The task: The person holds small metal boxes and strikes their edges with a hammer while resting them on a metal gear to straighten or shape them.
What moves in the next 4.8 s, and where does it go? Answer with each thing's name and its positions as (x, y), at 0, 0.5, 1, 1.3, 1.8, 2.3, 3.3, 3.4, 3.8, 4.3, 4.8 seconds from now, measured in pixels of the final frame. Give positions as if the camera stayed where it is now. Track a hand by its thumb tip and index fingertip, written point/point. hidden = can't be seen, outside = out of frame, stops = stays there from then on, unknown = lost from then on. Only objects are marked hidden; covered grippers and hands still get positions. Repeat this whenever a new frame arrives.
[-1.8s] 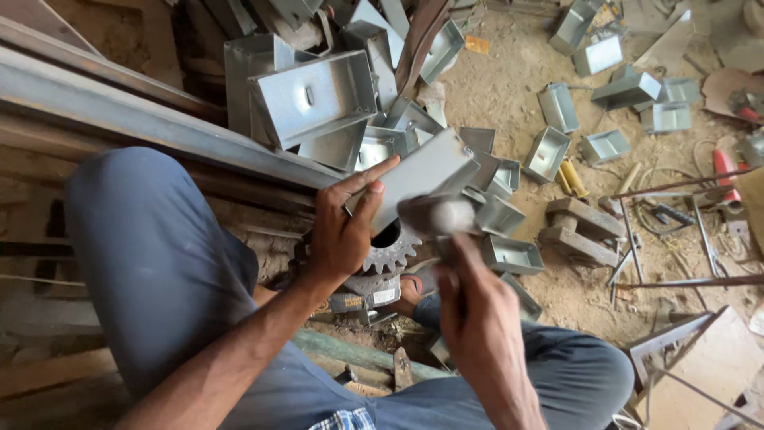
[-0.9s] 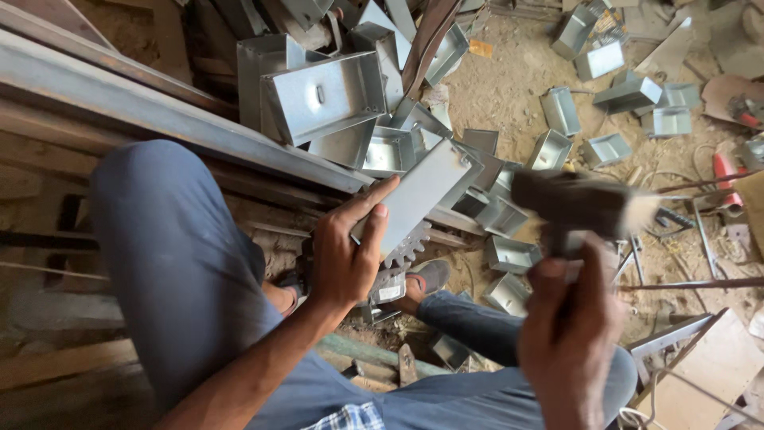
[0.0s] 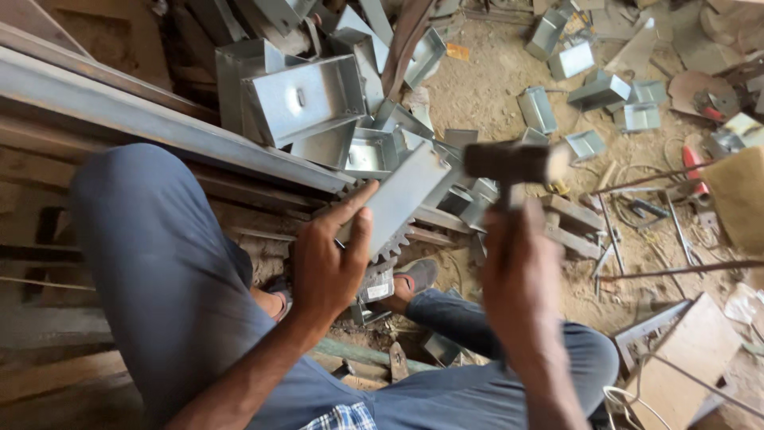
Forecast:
rectangular sheet metal box: (399, 199) (402, 201) (404, 173) (403, 173) (403, 179) (389, 270) (407, 259) (400, 266) (393, 204) (413, 176) (403, 195)
hammer: (514, 166) (527, 174) (575, 211) (445, 230) (464, 254) (470, 256) (462, 267) (457, 264) (444, 269) (465, 263) (418, 234)
left hand: (368, 207)/(374, 180) (370, 207)/(373, 183) (360, 194)/(390, 164) (360, 196)/(391, 168) (394, 228)/(359, 178) (344, 235)/(342, 220) (399, 269)/(391, 245) (408, 284)/(393, 255) (392, 212)/(372, 192) (405, 202)/(379, 168) (399, 196)/(404, 162)
right hand: (498, 217)/(495, 222) (510, 216)/(507, 223) (532, 248)/(529, 240) (458, 266)/(460, 264) (459, 286)/(444, 293) (483, 290)/(451, 288) (445, 326)/(433, 293) (441, 326)/(428, 292) (444, 291)/(427, 293) (464, 292)/(447, 277) (438, 291)/(436, 245)

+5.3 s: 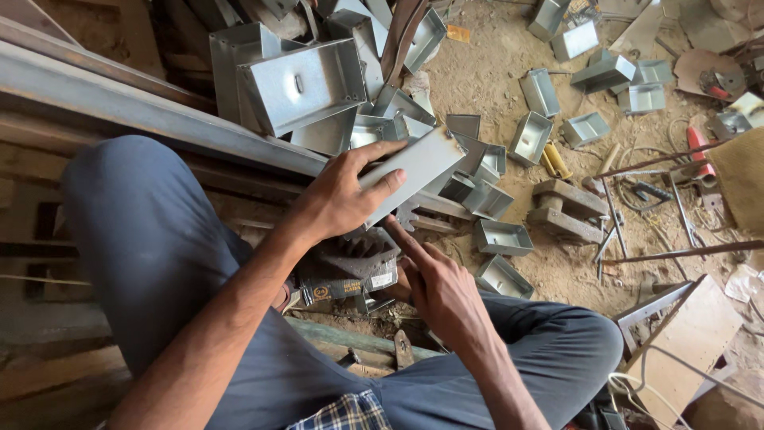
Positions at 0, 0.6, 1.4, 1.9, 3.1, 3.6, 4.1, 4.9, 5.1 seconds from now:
right hand: (405, 263)/(394, 216) (401, 262)/(397, 210) (402, 266)/(398, 214) (402, 264)/(398, 215) (412, 265)/(398, 222) (404, 274)/(393, 218) (411, 264)/(398, 215) (423, 267)/(407, 212) (417, 260)/(406, 209)

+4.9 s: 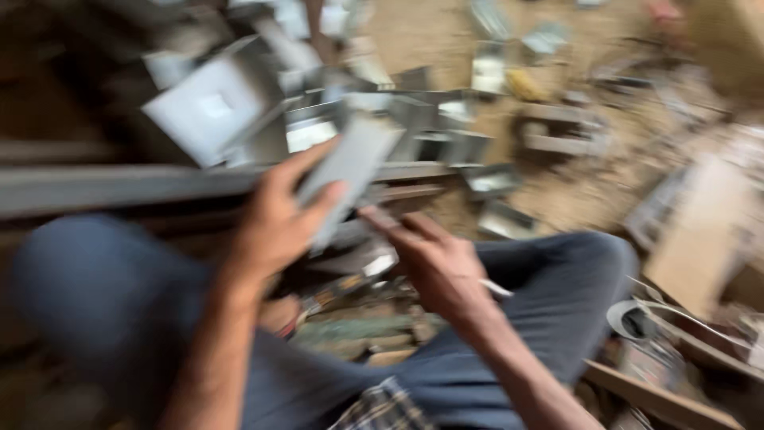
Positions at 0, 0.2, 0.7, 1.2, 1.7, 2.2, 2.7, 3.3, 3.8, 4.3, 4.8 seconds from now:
rectangular sheet metal box: (350, 177) (350, 181) (335, 188) (335, 193) (322, 202) (338, 219) (330, 224) (340, 226) (344, 230) (338, 230) (333, 224)
hammer: (356, 211) (362, 214) (368, 193) (363, 200) (365, 188) (420, 190) (391, 190) (378, 193) (388, 194) (386, 201) (419, 197)
left hand: (342, 186)/(333, 144) (348, 187)/(333, 143) (334, 202)/(318, 154) (329, 216)/(312, 166) (302, 230)/(295, 207) (326, 263)/(314, 225) (319, 260)/(318, 236) (332, 278)/(323, 228) (333, 277)/(319, 241) (323, 269)/(316, 234) (308, 249)/(313, 236)
right hand: (403, 259)/(368, 211) (394, 254)/(367, 207) (402, 241)/(381, 201) (400, 245)/(371, 201) (404, 244)/(375, 194) (431, 252)/(438, 207) (403, 253)/(405, 208) (418, 237)/(390, 194) (423, 242)/(396, 202) (429, 249)/(407, 206) (446, 253)/(437, 213)

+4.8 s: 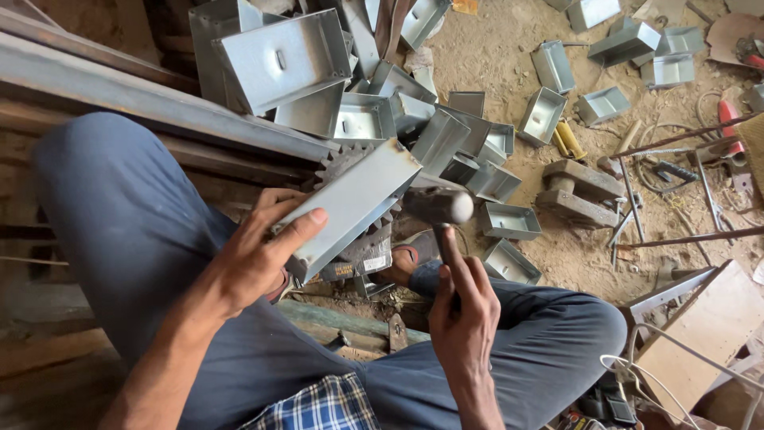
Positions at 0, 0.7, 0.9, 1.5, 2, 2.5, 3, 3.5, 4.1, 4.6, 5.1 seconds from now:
rectangular sheet metal box: (346, 209) (338, 199) (330, 193) (290, 135) (292, 144) (339, 174) (345, 175) (384, 148) (391, 154) (419, 122) (399, 152)
hammer: (438, 207) (463, 200) (464, 205) (403, 192) (396, 205) (396, 223) (379, 189) (376, 191) (374, 200) (445, 220) (446, 210)
left hand: (316, 226)/(323, 216) (294, 202)/(310, 199) (275, 187)/(297, 189) (220, 154)/(257, 139) (229, 166)/(261, 150) (300, 182)/(314, 173) (311, 186)/(324, 170) (355, 154)/(371, 126) (400, 153)/(388, 126) (398, 121)/(392, 80) (343, 156)/(342, 128)
right hand: (450, 269)/(452, 227) (469, 261)/(476, 222) (468, 265)/(477, 227) (440, 254)/(433, 205) (429, 275)/(417, 222) (414, 283)/(424, 229) (395, 226)/(396, 191) (388, 235)/(382, 195) (385, 244)/(379, 199) (441, 270)/(431, 248) (447, 260)/(447, 235)

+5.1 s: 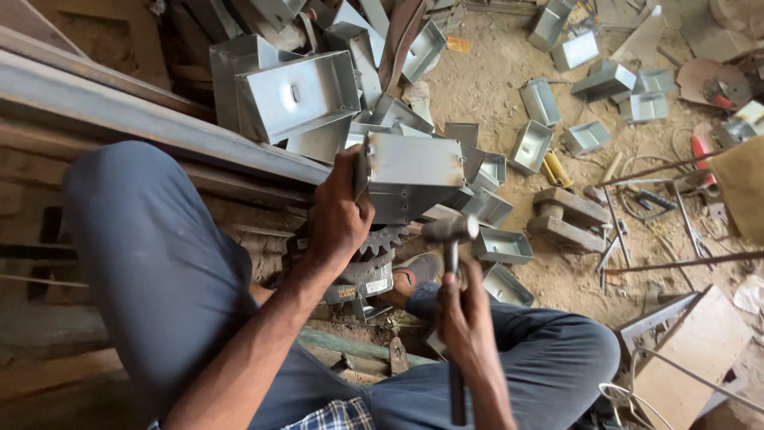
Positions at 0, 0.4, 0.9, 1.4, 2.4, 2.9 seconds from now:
rectangular sheet metal box: (409, 177) (406, 180) (408, 185) (410, 181) (335, 144) (354, 147)
hammer: (450, 231) (578, 132) (496, 161) (511, 148) (416, 204) (432, 219)
left hand: (358, 179)/(358, 154) (360, 184)/(358, 151) (366, 183)/(360, 154) (366, 181)/(362, 150) (294, 119)/(301, 112) (311, 149)/(312, 127)
right hand: (451, 277)/(451, 254) (539, 232)/(565, 181) (521, 239)/(534, 186) (519, 210)/(503, 185) (404, 233)/(400, 240) (425, 248)/(412, 248)

